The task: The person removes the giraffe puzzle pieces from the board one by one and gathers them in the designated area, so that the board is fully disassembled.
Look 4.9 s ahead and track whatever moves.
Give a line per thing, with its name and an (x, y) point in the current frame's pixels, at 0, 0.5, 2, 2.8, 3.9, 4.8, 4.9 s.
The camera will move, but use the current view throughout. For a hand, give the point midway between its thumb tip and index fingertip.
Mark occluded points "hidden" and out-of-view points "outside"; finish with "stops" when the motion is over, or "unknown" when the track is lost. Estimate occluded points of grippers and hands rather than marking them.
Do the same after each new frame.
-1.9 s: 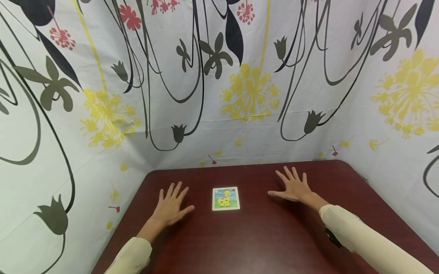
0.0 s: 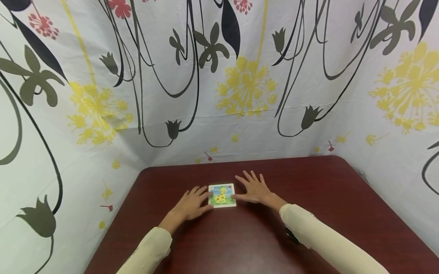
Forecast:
light blue sky corner puzzle piece: (215, 190) (215, 190) (215, 190) (214, 188) (239, 179) stops
right hand: (239, 186) (231, 188) (221, 189) (219, 186) (245, 178) (242, 180) (240, 181)

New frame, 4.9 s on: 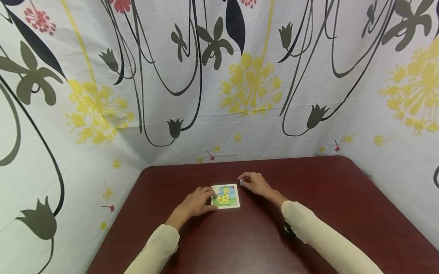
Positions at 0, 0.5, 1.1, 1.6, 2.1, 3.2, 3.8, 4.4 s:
giraffe head puzzle piece: (225, 190) (225, 190) (225, 190) (223, 190) (223, 188) (246, 180) (252, 180) (254, 181)
right hand: (243, 181) (235, 186) (226, 190) (225, 190) (226, 185) (249, 175) (257, 176) (254, 178)

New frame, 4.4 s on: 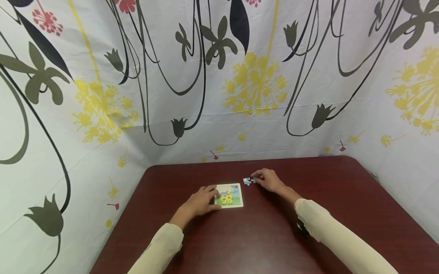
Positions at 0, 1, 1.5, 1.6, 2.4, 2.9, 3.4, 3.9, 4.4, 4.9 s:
blue corner puzzle piece with dark mark: (235, 188) (236, 189) (236, 188) (236, 187) (235, 186) (252, 181) (267, 178) stops
right hand: (258, 178) (238, 190) (237, 191) (237, 191) (239, 183) (255, 178) (270, 174) (272, 175) (269, 176) (252, 182)

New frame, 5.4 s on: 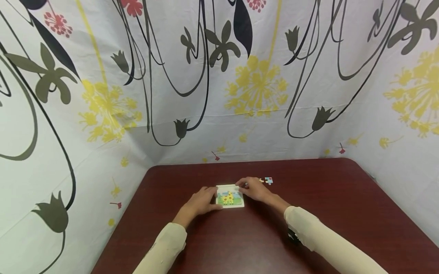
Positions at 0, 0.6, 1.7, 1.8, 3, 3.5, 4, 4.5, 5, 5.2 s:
blue, green and yellow edge puzzle piece: (222, 196) (222, 196) (222, 195) (222, 194) (250, 188) stops
right hand: (241, 188) (230, 194) (229, 193) (229, 192) (256, 183) (256, 187) (242, 193) (231, 199) stops

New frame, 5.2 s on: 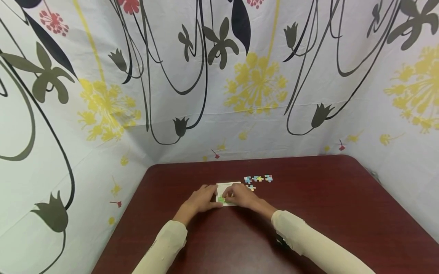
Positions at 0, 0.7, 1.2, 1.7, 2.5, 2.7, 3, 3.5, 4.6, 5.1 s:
yellow giraffe body puzzle piece: (230, 194) (230, 194) (229, 193) (228, 192) (240, 188) (245, 187) (253, 186) (260, 186) stops
right hand: (229, 198) (234, 191) (234, 192) (232, 188) (245, 183) (250, 182) (257, 181) (265, 182) (258, 184) (248, 187)

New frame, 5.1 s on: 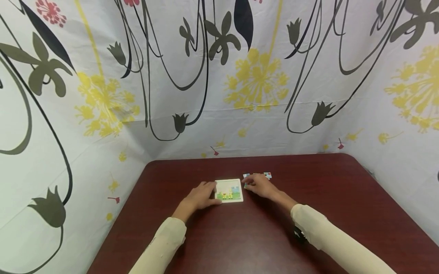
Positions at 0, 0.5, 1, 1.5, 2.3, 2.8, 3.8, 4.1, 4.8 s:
blue and green edge puzzle piece: (236, 190) (236, 190) (234, 189) (235, 188) (256, 181) (268, 182) stops
right hand: (248, 184) (239, 188) (238, 190) (241, 186) (260, 179) (272, 179) (269, 180) (261, 182) (240, 187)

